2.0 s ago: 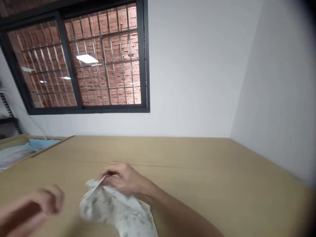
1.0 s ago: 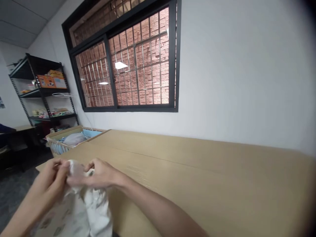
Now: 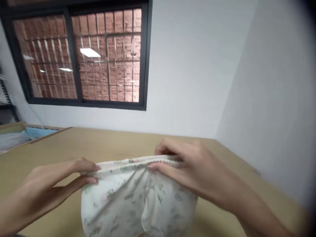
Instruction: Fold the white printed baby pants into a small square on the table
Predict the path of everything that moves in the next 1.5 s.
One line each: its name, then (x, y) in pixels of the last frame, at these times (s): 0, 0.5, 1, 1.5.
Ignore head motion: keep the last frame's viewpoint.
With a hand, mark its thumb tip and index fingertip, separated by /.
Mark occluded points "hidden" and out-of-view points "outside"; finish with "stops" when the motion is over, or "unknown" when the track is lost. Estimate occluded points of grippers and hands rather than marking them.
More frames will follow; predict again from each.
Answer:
white printed baby pants: (138, 201) (154, 181) (153, 168) (155, 169)
left hand: (93, 173)/(93, 165) (142, 147)/(141, 150) (142, 148)/(141, 148) (136, 179)/(130, 182)
right hand: (153, 158)/(160, 161) (166, 152)/(164, 151) (165, 150)/(162, 148) (165, 155)/(164, 151)

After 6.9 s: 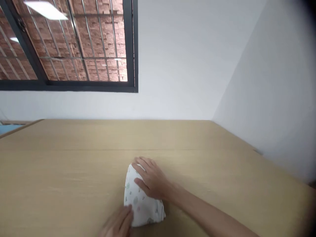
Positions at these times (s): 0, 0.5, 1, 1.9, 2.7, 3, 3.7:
white printed baby pants: (141, 199) (139, 176) (146, 165) (138, 162) (134, 171) (131, 167) (136, 159)
right hand: (137, 180)/(133, 166) (148, 173)/(145, 171) (135, 185)/(133, 167) (149, 175)/(144, 160) (141, 155)/(140, 147) (130, 163)/(126, 153) (135, 165)/(128, 159)

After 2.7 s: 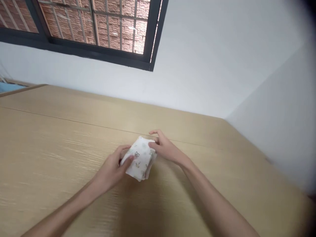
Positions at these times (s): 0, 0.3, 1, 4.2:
white printed baby pants: (140, 158) (138, 153) (142, 145) (144, 151)
left hand: (134, 155)/(133, 148) (137, 175)/(143, 166) (135, 173)/(142, 165) unknown
right hand: (149, 143)/(149, 135) (138, 149)/(134, 138) (141, 152)/(134, 144) (150, 145)/(146, 138)

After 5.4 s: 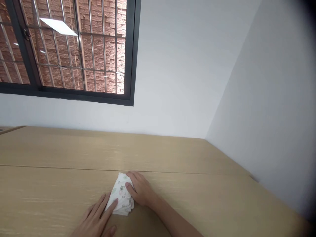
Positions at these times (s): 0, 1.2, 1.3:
left hand: (105, 221)/(116, 200) (108, 213)/(118, 202) (109, 213)/(118, 203)

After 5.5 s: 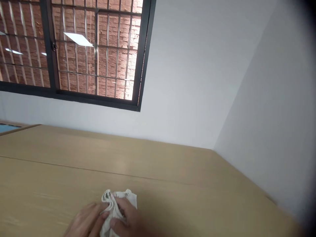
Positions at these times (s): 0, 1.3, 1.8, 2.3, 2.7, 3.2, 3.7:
white printed baby pants: (117, 211) hidden hidden hidden outside (140, 201) (141, 188)

